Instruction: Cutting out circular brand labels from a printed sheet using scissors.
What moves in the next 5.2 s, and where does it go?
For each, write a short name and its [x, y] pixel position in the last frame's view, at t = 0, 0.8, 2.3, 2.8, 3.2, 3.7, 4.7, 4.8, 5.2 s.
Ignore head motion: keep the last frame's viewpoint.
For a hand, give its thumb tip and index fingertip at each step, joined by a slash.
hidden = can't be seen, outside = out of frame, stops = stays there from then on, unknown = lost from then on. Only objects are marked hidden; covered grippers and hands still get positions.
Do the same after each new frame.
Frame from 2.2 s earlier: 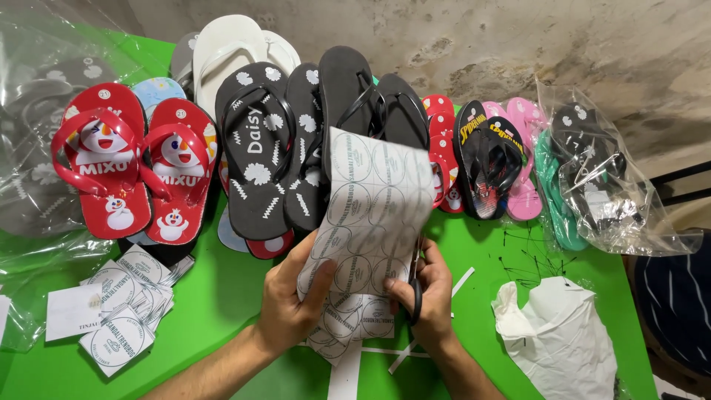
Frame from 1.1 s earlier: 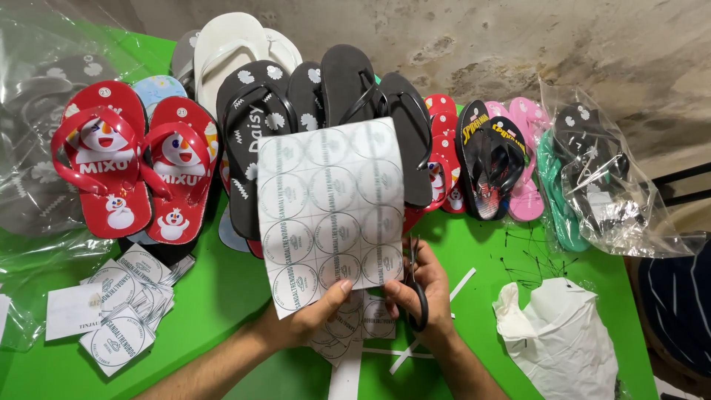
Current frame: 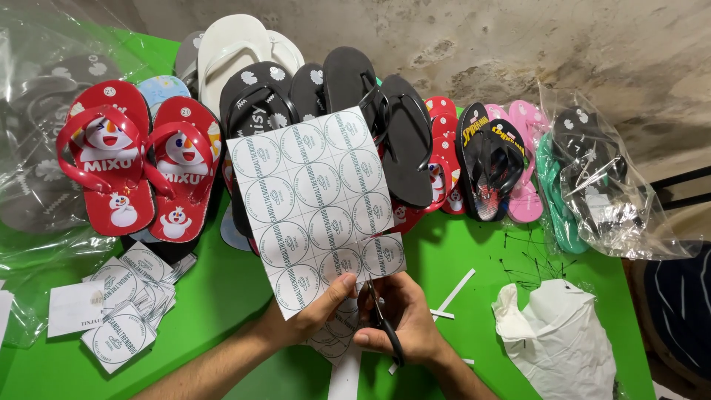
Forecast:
left hand: [353, 274]/[354, 287] [357, 281]/[366, 288] [352, 279]/[357, 301] [355, 285]/[358, 307] stops
right hand: [361, 338]/[372, 295] [357, 334]/[368, 290] [355, 329]/[380, 302] [359, 330]/[364, 294] [361, 328]/[362, 294] [357, 328]/[361, 302] [355, 326]/[379, 308] [354, 326]/[370, 308] [353, 327]/[371, 309]

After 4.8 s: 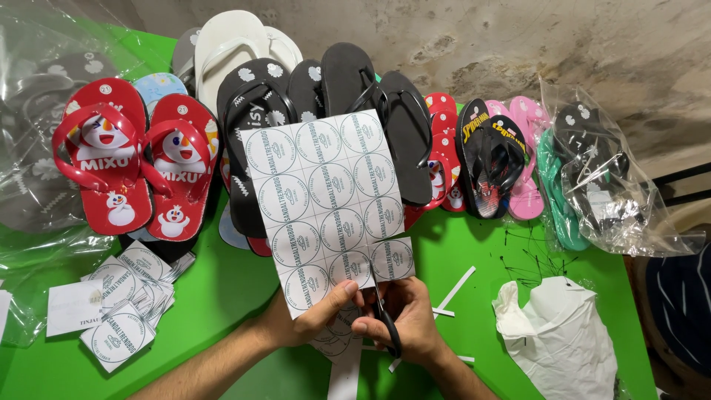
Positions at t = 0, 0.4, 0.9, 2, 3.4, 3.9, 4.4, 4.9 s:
printed sheet of circular labels: [328, 208] [328, 208] [328, 208] [337, 213] [341, 216] [339, 216] [337, 215] [323, 210]
black-handled scissors: [381, 308] [381, 308] [382, 308] [383, 309] [384, 308] [384, 307] [384, 306] [394, 314]
small square paper label: hidden hidden hidden hidden [399, 272] [397, 273] [393, 278] [383, 263]
left hand: [355, 283]/[359, 306] [355, 284]/[358, 309] [356, 284]/[356, 312] [357, 288]/[358, 313] [360, 290]/[372, 288] [359, 289]/[361, 300] [359, 289]/[359, 311] [347, 289]/[345, 314]
right hand: [353, 324]/[369, 305] [352, 325]/[370, 306] [351, 325]/[366, 307] [353, 320]/[360, 308] [355, 317]/[364, 313] [355, 317]/[366, 311] [357, 316]/[370, 296] [383, 335]/[360, 295]

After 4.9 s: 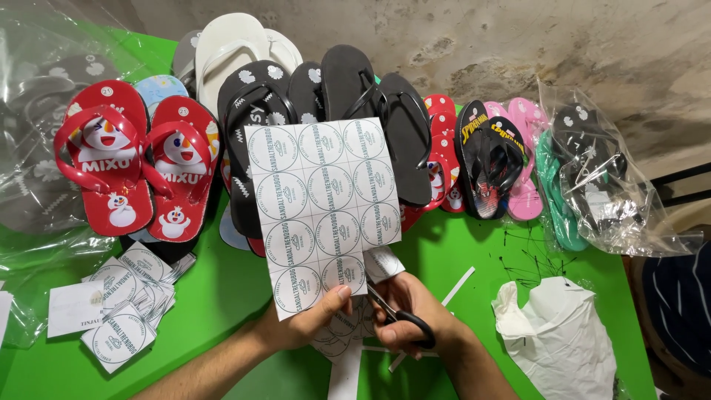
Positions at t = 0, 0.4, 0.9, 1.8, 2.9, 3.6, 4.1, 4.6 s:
printed sheet of circular labels: [322, 211] [317, 210] [352, 228] [335, 202] [341, 206] [350, 212] stops
black-handled scissors: [393, 314] [406, 349] [431, 268] [399, 308] [383, 316] stops
left hand: [347, 290]/[344, 315] [344, 290]/[341, 318] [338, 317]/[364, 298] [332, 268]/[332, 288] [342, 270]/[328, 287] [349, 274]/[329, 295] [348, 274]/[319, 293] [346, 273]/[315, 291]
right hand: [382, 335]/[360, 296] [412, 387]/[353, 358] [408, 263]/[423, 251] [366, 321]/[369, 261] [361, 339]/[355, 277] [363, 334]/[363, 293] [364, 332]/[366, 293] [360, 330]/[364, 303]

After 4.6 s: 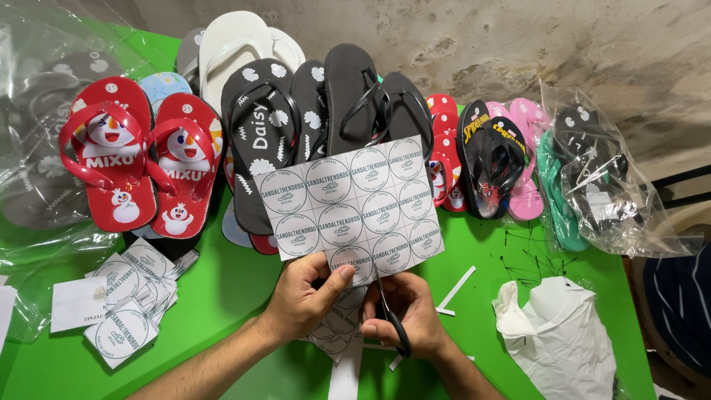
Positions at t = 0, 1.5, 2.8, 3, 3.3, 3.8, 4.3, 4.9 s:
left hand: [349, 271]/[317, 289] [349, 273]/[323, 292] [351, 273]/[324, 292] [350, 275]/[328, 293] [350, 275]/[326, 292] [352, 273]/[331, 292] [350, 272]/[336, 291] [354, 280]/[346, 291]
right hand: [363, 328]/[367, 301] [357, 326]/[366, 304] [358, 325]/[369, 295] [356, 325]/[368, 297] [356, 324]/[380, 302] [356, 322]/[384, 299] [356, 321]/[384, 300] [357, 321]/[369, 292]

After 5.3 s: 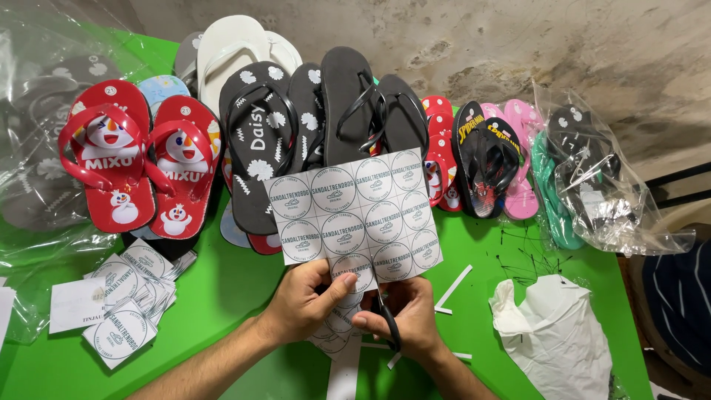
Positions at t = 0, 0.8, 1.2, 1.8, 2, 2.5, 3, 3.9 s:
right hand: [352, 317]/[366, 298] [351, 317]/[371, 307] [353, 315]/[365, 292] [352, 315]/[361, 282] [352, 315]/[361, 282] [356, 314]/[363, 291] [357, 313]/[363, 286] [354, 312]/[365, 293]

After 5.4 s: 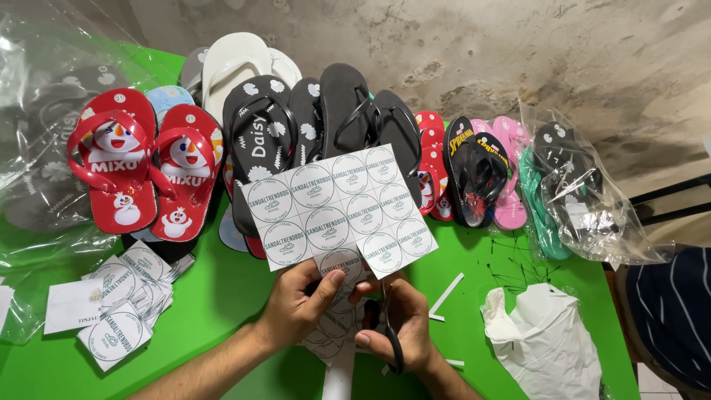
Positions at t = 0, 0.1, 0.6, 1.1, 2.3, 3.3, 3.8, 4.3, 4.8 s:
printed sheet of circular labels: [339, 214] [341, 214] [368, 247] [359, 226] [348, 226] [348, 228] [348, 227] [350, 228] [352, 231]
black-handled scissors: [388, 324] [395, 322] [445, 278] [440, 267] [395, 304] stops
left hand: [338, 276]/[329, 294] [344, 282]/[354, 276] [303, 257]/[342, 289] [340, 270]/[350, 268] [339, 270]/[341, 284] [338, 272]/[335, 292] [339, 272]/[345, 282] [340, 273]/[350, 265] [341, 275]/[343, 288]
right hand: [360, 335]/[363, 292] [366, 334]/[365, 278] [425, 288]/[429, 289] [430, 271]/[413, 242] [371, 311]/[382, 270] [371, 310]/[384, 280] [370, 311]/[383, 275] [379, 315]/[387, 276] [375, 307]/[384, 279]

